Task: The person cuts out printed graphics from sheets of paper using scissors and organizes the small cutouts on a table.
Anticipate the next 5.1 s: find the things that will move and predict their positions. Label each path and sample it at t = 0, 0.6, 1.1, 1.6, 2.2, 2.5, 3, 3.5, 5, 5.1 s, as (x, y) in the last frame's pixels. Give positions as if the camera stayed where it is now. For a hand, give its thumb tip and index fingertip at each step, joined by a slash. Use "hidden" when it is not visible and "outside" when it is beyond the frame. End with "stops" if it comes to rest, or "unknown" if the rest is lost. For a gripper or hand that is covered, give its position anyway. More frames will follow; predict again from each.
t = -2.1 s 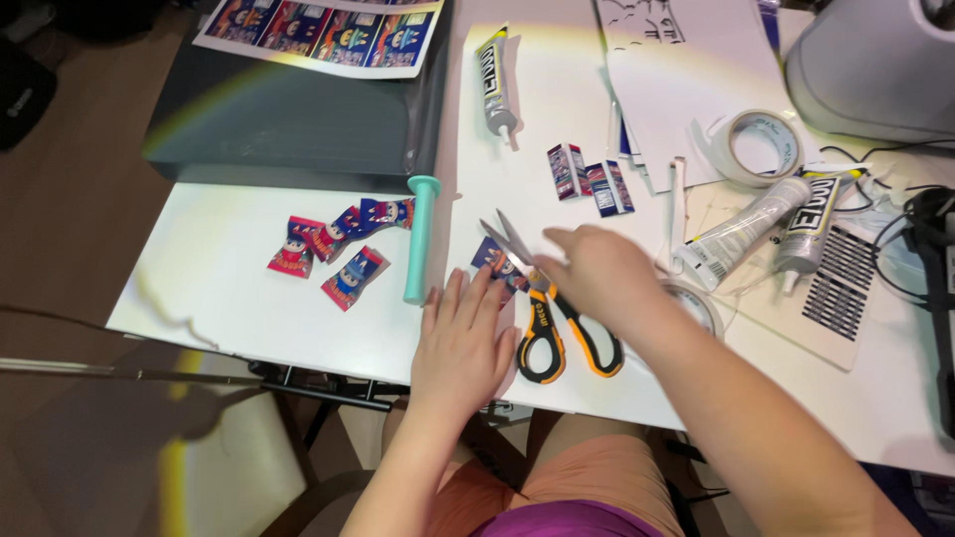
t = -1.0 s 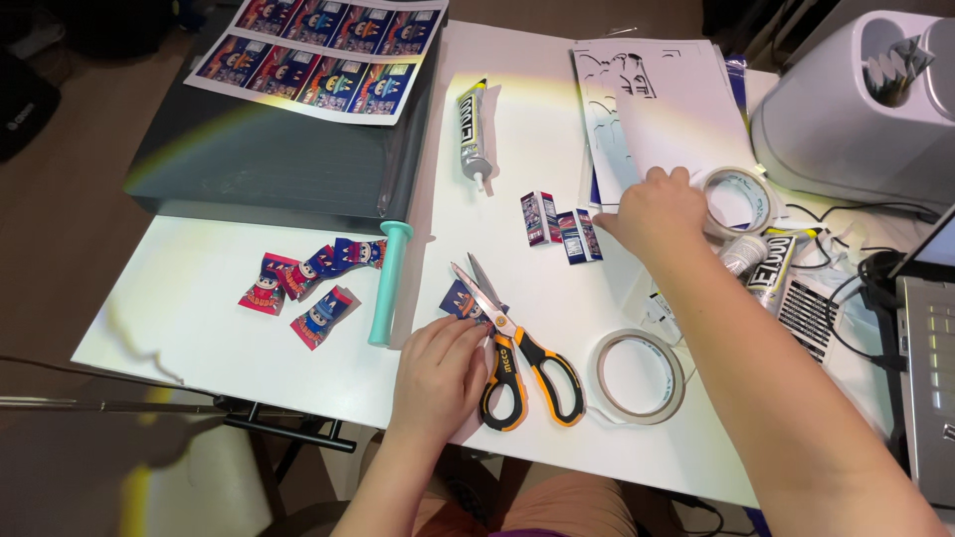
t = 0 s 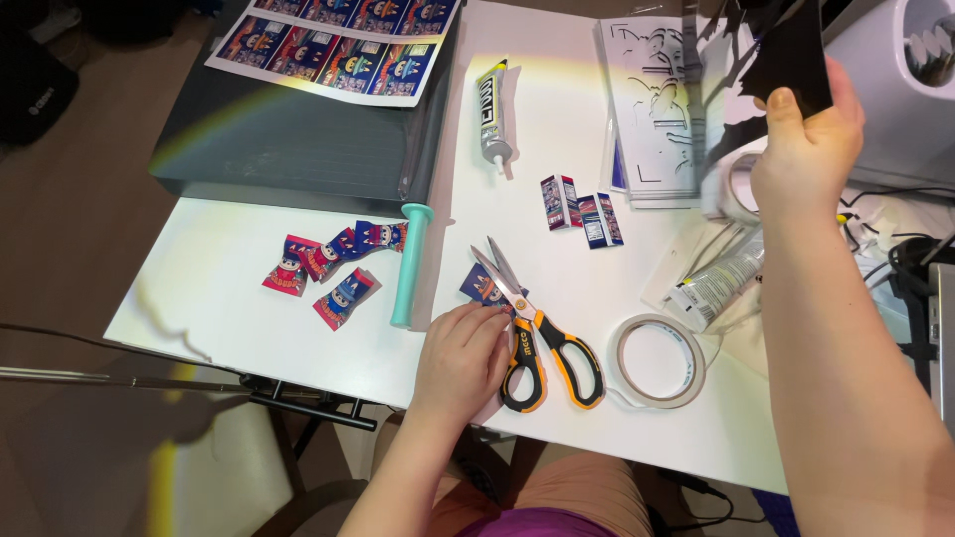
white paper sheet with butterfly-shaped holes: (754, 67) (659, 140) (446, 365) (440, 357) (438, 428) (523, 395) (466, 318) (426, 294) (435, 283) (433, 282)
left hand: (502, 333)/(508, 317) (435, 281)/(461, 242) (385, 259)/(475, 227) (343, 299)/(440, 247) (288, 410)/(377, 327) (385, 523)/(431, 390) (409, 401)/(400, 328) (392, 359)/(389, 327) (402, 343)/(391, 321) (402, 346)/(394, 322)
right hand: (789, 98)/(815, 57) (810, 176)/(812, 119) outside/(471, 531) (637, 399)/(620, 356) (639, 337)/(619, 304) (638, 266)/(622, 220) (543, 202)/(537, 148) (606, 377)/(603, 355) unknown

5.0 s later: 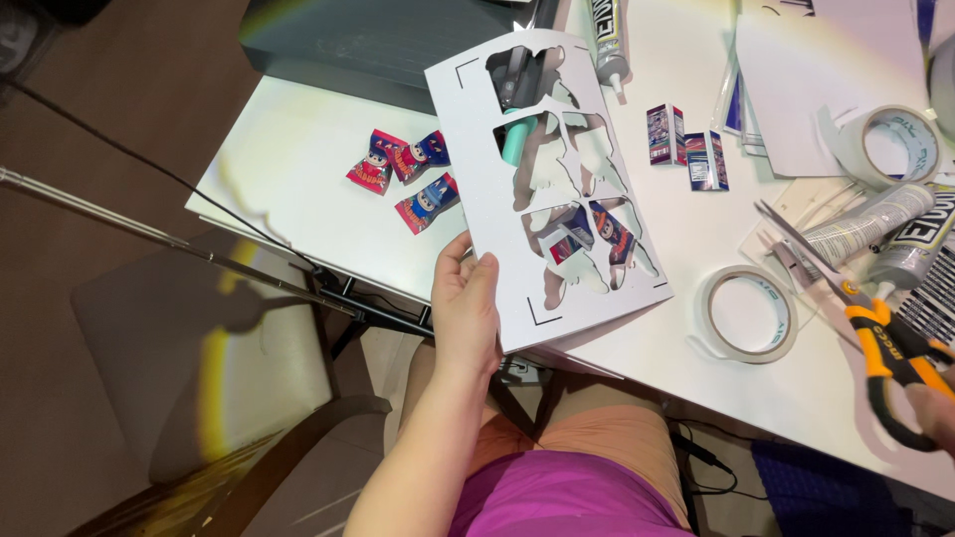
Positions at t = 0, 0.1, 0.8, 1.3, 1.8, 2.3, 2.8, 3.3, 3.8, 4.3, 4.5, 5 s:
orange and black scissors: hidden hidden (613, 453) (589, 419) (580, 415) (576, 412) (574, 415) (573, 415) (575, 417) (570, 391) stops
left hand: (488, 256)/(474, 235) (488, 260)/(477, 237) (530, 322)/(517, 268) (540, 326)/(527, 271) (540, 333)/(523, 281) (538, 334)/(524, 283) (538, 338)/(521, 286) (538, 339)/(521, 286) (520, 302)/(513, 275) (521, 298)/(505, 252) stops

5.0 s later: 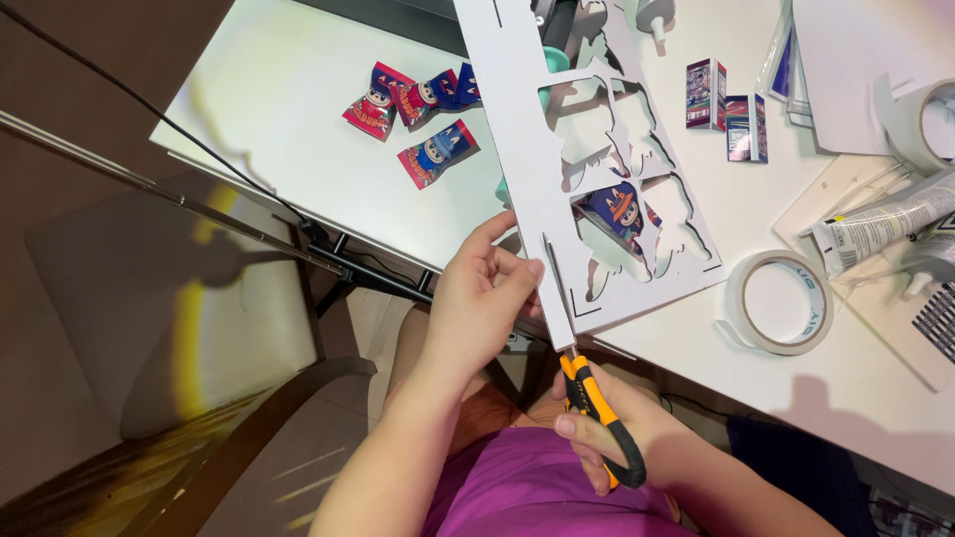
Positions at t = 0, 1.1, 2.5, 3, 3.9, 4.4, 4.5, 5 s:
white paper sheet with butterfly-shaped holes: (589, 157) (600, 169) (599, 170) (608, 181) (600, 189) (606, 195) (605, 196) (596, 190)
orange and black scissors: (579, 370) (598, 350) (567, 341) (573, 320) (574, 314) (558, 296) stops
left hand: (534, 260)/(518, 213) (522, 219)/(521, 197) (520, 230)/(522, 208) (531, 240)/(530, 219) (519, 169)/(503, 193) (511, 171)/(505, 209) (509, 172)/(505, 210) (502, 173)/(498, 207)
right hand: (556, 421)/(557, 402) (644, 390)/(573, 394) (553, 386)/(532, 373) (547, 363)/(543, 365) (571, 364)/(531, 348) (541, 334)/(524, 331) (536, 335)/(523, 333) (532, 340)/(525, 334)

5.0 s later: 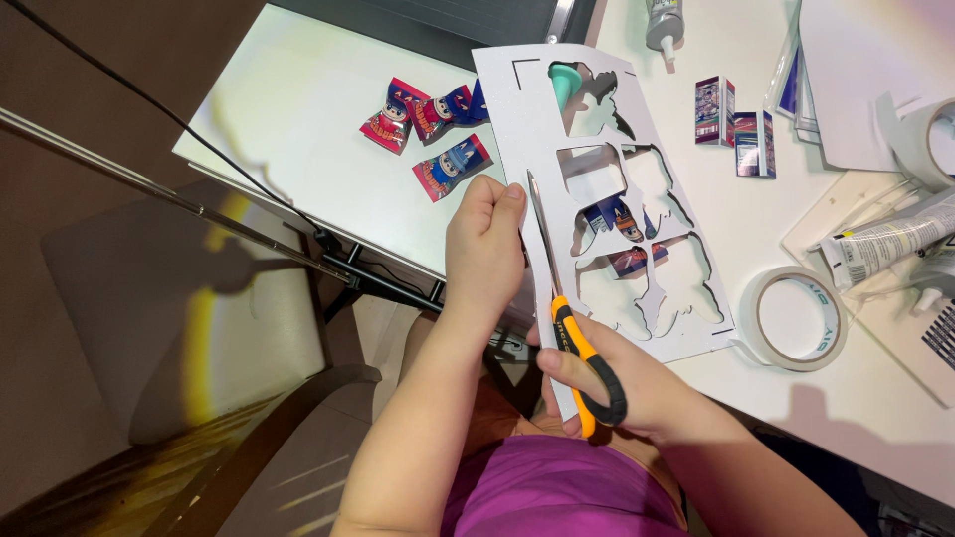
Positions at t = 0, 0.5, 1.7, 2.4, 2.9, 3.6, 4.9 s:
white paper sheet with butterfly-shaped holes: (604, 206) (625, 221) (625, 240) (623, 245) (632, 246) (635, 271) (635, 271)
orange and black scissors: (563, 309) (566, 281) (568, 266) (564, 266) (570, 241) (566, 226) (639, 207)
left hand: (512, 189)/(508, 222) (521, 199)/(526, 229) (513, 141)/(522, 170) (516, 146)/(524, 173) (532, 149)/(539, 179) (549, 188)/(532, 196) (526, 285)/(541, 254)
right hand: (541, 354)/(533, 347) (541, 313)/(540, 335) (555, 293)/(544, 324) (547, 292)/(535, 317) (553, 262)/(537, 302) (548, 250)/(540, 282) (632, 262)/(576, 228)

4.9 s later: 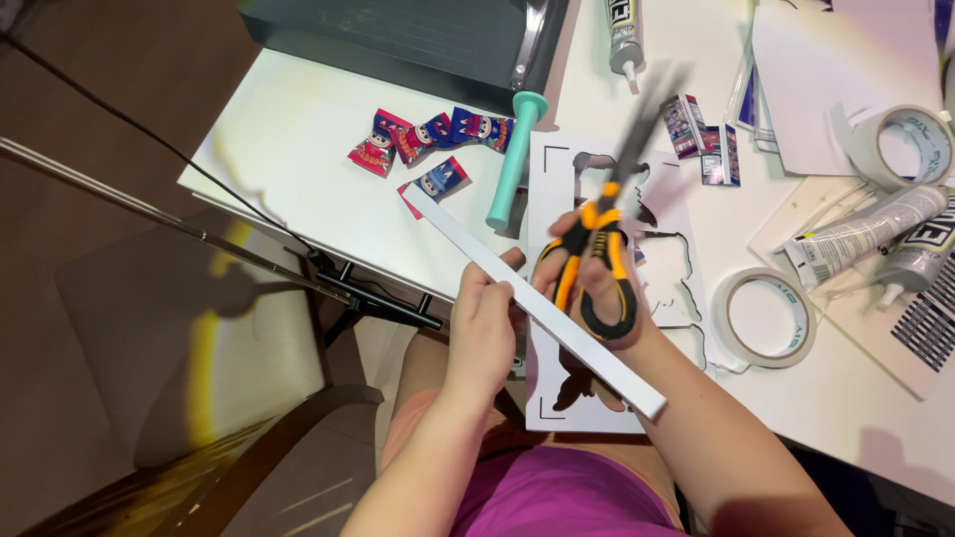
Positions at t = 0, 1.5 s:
white paper sheet with butterfly-shaped holes: (612, 283) outside
orange and black scissors: (604, 212) outside
narrow white paper strip: (533, 300) outside
left hand: (507, 290)/(522, 261) outside
right hand: (599, 261)/(551, 235) outside

